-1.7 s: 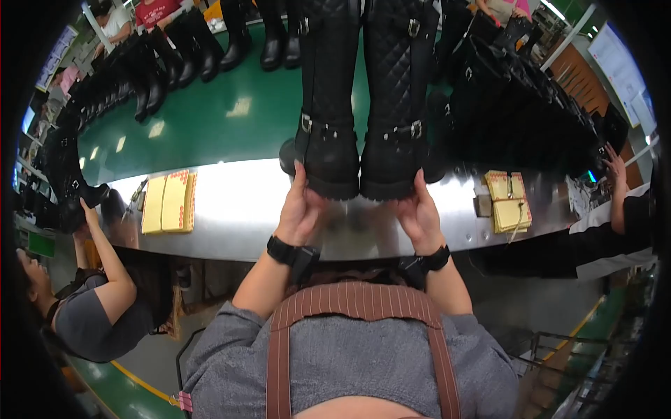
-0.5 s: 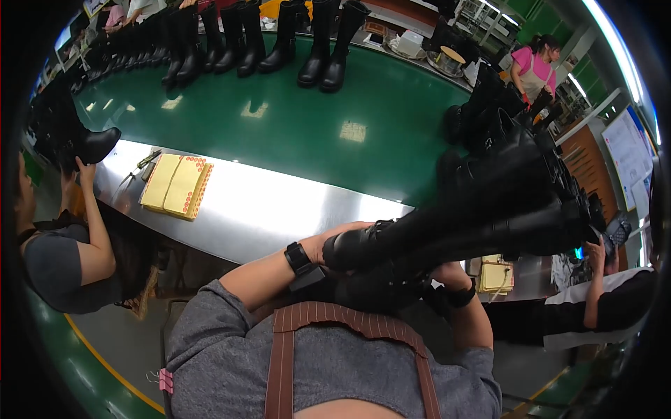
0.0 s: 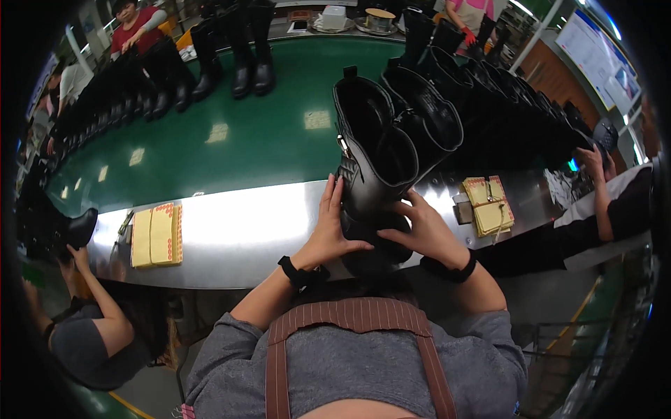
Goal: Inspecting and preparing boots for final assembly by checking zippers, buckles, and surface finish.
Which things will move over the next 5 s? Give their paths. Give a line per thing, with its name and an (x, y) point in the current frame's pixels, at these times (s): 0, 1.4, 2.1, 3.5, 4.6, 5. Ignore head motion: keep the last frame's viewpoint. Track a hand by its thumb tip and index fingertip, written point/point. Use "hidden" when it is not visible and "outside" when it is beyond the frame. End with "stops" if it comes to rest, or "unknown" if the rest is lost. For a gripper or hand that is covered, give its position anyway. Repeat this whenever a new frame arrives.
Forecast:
tall black buckled boot: (372, 152) (316, 61) (299, 71) stops
tall black buckled boot: (421, 131) (336, 54) (321, 66) stops
tall black quilted boot: hidden hidden (402, 36) (403, 48) (382, 137) (390, 144)
tall black quilted boot: hidden hidden (426, 32) (423, 50) (318, 140) (412, 211)
left hand: (369, 249)/(339, 178) (272, 182)/(284, 181) (275, 180)/(283, 179) (274, 183)/(281, 182) (290, 173)/(303, 168) (295, 179)/(310, 168)
right hand: (389, 231)/(394, 204) (315, 30)/(326, 15) (342, 96)/(344, 79) (416, 23)/(435, 22) (510, 77)/(496, 54) (529, 85)/(524, 65)

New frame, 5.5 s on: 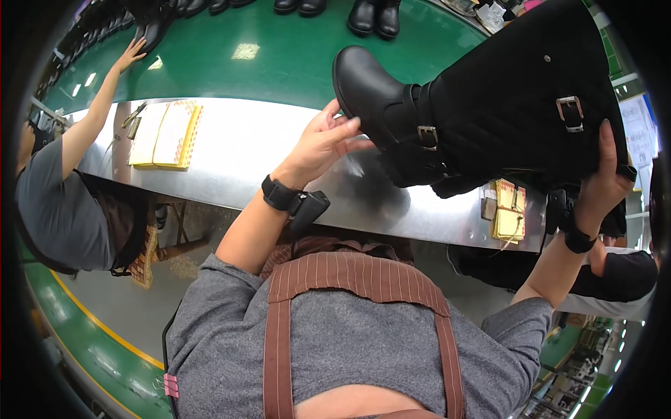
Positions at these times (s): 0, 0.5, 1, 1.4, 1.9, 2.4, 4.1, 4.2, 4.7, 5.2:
tall black quilted boot: (482, 115) (481, 116) (480, 117) (480, 117) (484, 116) (423, 116) (414, 36) (398, 36) (419, 37) (443, 37)
tall black quilted boot: (461, 184) (461, 187) (460, 191) (461, 191) (464, 185) (492, 162) stops
small brown cleaning block: (488, 208) (488, 208) (488, 208) (488, 208) (488, 208) (488, 208) (329, 118) (356, 147) (367, 111) (356, 101)
left hand: (353, 109)/(364, 99) (347, 105)/(360, 96) (352, 109)/(361, 101) (349, 114)/(358, 103) (356, 108)/(372, 101) (351, 131)/(371, 130) (356, 124)/(316, 71) (346, 126)/(308, 74) (361, 129)/(305, 72) (353, 141)/(304, 80)
right hand: (598, 132)/(605, 118) (588, 137)/(596, 123) (590, 135)/(600, 124) (589, 136)/(598, 126) (589, 145)/(596, 138) (576, 172)/(573, 165) (319, 110)/(347, 90) (332, 136)/(352, 119) (343, 112)/(362, 91) (331, 111)/(354, 93)

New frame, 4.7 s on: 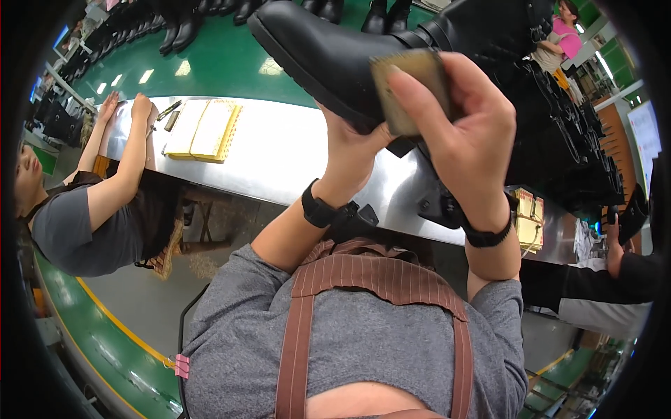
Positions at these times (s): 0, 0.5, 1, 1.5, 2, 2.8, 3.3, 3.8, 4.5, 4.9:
tall black quilted boot: (446, 47) (466, 47) (382, 92) (391, 104) (357, 108) (365, 137) (349, 128) (365, 119) (350, 131) (350, 145)
tall black quilted boot: (524, 141) (524, 141) (524, 141) (535, 139) (529, 162) (557, 187) (544, 181) (555, 194) (534, 194) (534, 194)
small brown cleaning block: (412, 91) (404, 84) (507, 215) (489, 208) stops
small thread snips: (534, 207) (534, 207) (534, 207) (534, 207) (534, 207) (534, 207) (534, 207) (534, 207) (536, 236) (535, 267)
left hand: (399, 121)/(351, 73) (393, 130)/(351, 79) (338, 112)/(375, 111) (341, 133)/(357, 131) (382, 176)/(375, 148) (378, 164)/(395, 158) (388, 167)/(391, 151) (373, 146)/(377, 140) (382, 174)/(387, 150) (397, 199)/(399, 173)
right hand: (393, 92)/(406, 80) (384, 92)/(399, 82) (509, 208)/(512, 212) (450, 186)/(461, 170) (437, 197)/(445, 180) (469, 212)/(453, 197) (465, 203)/(468, 190) (455, 219)/(467, 197) (535, 205)/(538, 207) (558, 275)/(548, 265)

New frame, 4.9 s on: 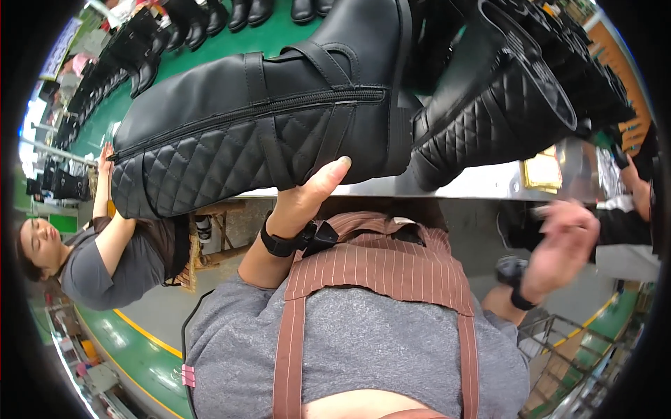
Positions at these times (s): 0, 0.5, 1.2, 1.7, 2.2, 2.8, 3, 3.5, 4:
tall black quilted boot: (273, 126) (277, 133) (280, 136) (277, 132) (271, 96) (298, 104) (295, 103) (261, 174) (278, 55)
tall black quilted boot: (488, 110) (488, 110) (488, 110) (488, 110) (488, 110) (405, 93) (394, 93) (355, 181) (399, 88)
small thread snips: (545, 213) (416, 139) (424, 132) (517, 199) (531, 161) (536, 142) stops
left hand: (341, 164)/(338, 137) (344, 176)/(343, 146) (344, 182)/(346, 154) (336, 175)/(333, 146) (329, 154)/(323, 145) (357, 177)/(346, 155) (322, 170)/(326, 155) (282, 203)/(275, 183) (318, 142)/(341, 126)
right hand: (576, 221)/(561, 209) (414, 156)/(429, 157) (425, 151)/(438, 152) (518, 220)/(514, 205) (540, 145)/(550, 138) (388, 191)/(415, 138) (421, 169)/(424, 137) (410, 144)/(410, 126) (446, 136)/(412, 127)

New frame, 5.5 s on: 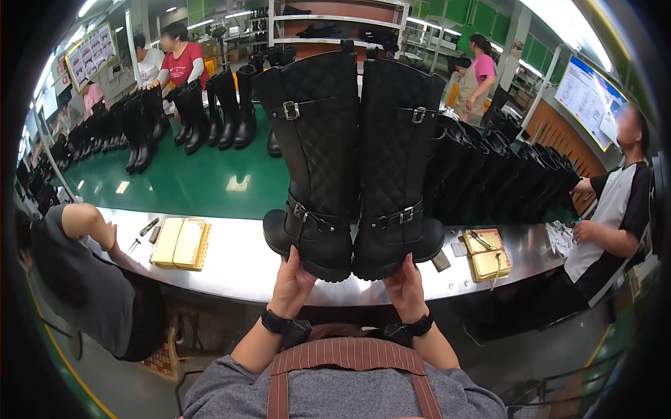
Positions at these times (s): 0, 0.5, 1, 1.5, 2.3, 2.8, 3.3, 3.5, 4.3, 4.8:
tall black quilted boot: (317, 168) (316, 171) (317, 194) (316, 202) (318, 182) (321, 185) (273, 198) (276, 209) (283, 193) (339, 208)
tall black quilted boot: (396, 173) (398, 174) (390, 195) (385, 208) (394, 184) (396, 192) (397, 206) stops
left hand: (292, 247)/(305, 231) (292, 246)/(303, 232) (293, 247)/(296, 231) (290, 245)/(301, 236) (295, 255)/(297, 240) (290, 251)/(309, 241) (291, 244)/(316, 247) (291, 245)/(314, 247) (290, 257)/(314, 257) (309, 241)/(336, 241)
right hand: (410, 253)/(393, 242) (411, 255)/(395, 244) (410, 254)/(394, 246) (409, 252)/(394, 247) (400, 262)/(393, 252) (400, 263)/(391, 251) (400, 263)/(403, 247) (485, 238)/(486, 236) (476, 243)/(479, 241) (472, 147)/(470, 146)

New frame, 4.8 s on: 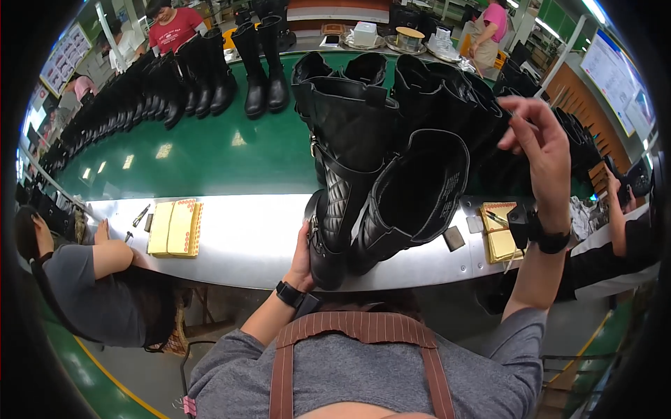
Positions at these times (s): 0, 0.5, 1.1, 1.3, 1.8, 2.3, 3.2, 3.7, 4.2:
tall black quilted boot: (344, 178) (353, 179) (355, 180) (399, 245) (454, 177) hidden hidden hidden hidden
tall black quilted boot: (407, 204) (407, 204) (407, 204) (449, 190) (402, 193) hidden hidden hidden hidden
pair of tall black boots: (338, 71) (338, 71) (338, 71) (338, 71) (338, 71) (338, 71) (296, 87) (232, 110) (211, 85)
round red sticker: hidden (395, 102) (388, 95) (506, 257) hidden hidden hidden hidden hidden
left hand: (309, 219)/(340, 216) (311, 219)/(345, 218) (315, 218)/(350, 224) (339, 226)/(367, 234) (325, 217)/(360, 232) (293, 196)/(307, 195) (308, 120)/(298, 115) (221, 139)/(208, 139) (255, 167)/(235, 166)
right hand: (517, 125)/(513, 122) (400, 100)/(408, 98) (436, 256)/(453, 142) (454, 289)/(445, 228) (561, 90)/(554, 48) unknown

